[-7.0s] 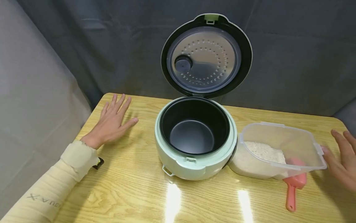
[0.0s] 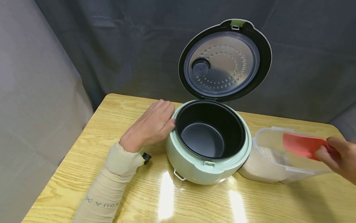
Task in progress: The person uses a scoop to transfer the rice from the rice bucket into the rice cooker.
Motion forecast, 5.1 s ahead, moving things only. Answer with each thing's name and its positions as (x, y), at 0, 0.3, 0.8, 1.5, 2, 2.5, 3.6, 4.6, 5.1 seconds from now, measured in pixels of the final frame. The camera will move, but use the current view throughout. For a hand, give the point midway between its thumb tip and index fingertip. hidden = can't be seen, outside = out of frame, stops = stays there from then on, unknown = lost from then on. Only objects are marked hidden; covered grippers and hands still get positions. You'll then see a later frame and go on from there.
pink plastic rice scoop: (308, 147) (301, 152) (290, 153) (276, 155) (271, 153) (270, 151) stops
right hand: (327, 149) (319, 150) (304, 151) (286, 156) (281, 156) (280, 156) (275, 158) stops

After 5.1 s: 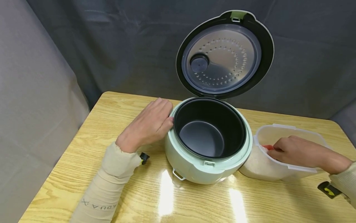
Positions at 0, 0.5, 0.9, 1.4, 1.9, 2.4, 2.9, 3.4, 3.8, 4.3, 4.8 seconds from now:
pink plastic rice scoop: (269, 148) (269, 148) (269, 148) (269, 148) (268, 148) (268, 148) (268, 148) (269, 150) (270, 149) (274, 148) (277, 145)
right hand: (276, 156) (275, 156) (275, 156) (275, 156) (274, 156) (274, 156) (273, 155) (278, 152) (281, 151) (284, 152) (293, 150)

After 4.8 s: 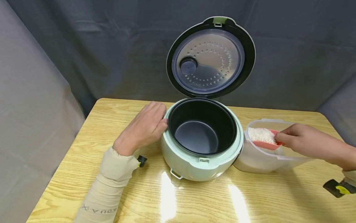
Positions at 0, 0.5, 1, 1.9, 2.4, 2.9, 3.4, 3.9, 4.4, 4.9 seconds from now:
pink plastic rice scoop: (267, 139) (272, 137) (277, 135) (283, 132) (277, 128) (262, 125) (244, 124) (230, 121) (223, 122) (219, 123)

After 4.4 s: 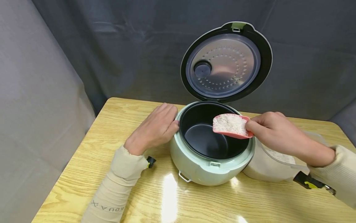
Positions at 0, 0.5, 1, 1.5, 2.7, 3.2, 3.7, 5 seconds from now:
pink plastic rice scoop: (235, 126) (231, 127) (230, 128) (229, 129) (234, 114) (237, 113) (244, 113) (295, 126)
right hand: (254, 130) (253, 131) (253, 132) (253, 131) (253, 125) (256, 124) (266, 124) (314, 137)

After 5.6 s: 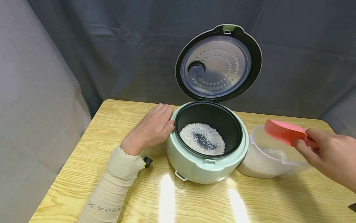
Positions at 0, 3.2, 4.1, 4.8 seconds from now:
pink plastic rice scoop: (289, 133) (276, 151) stops
right hand: (306, 143) (284, 152) stops

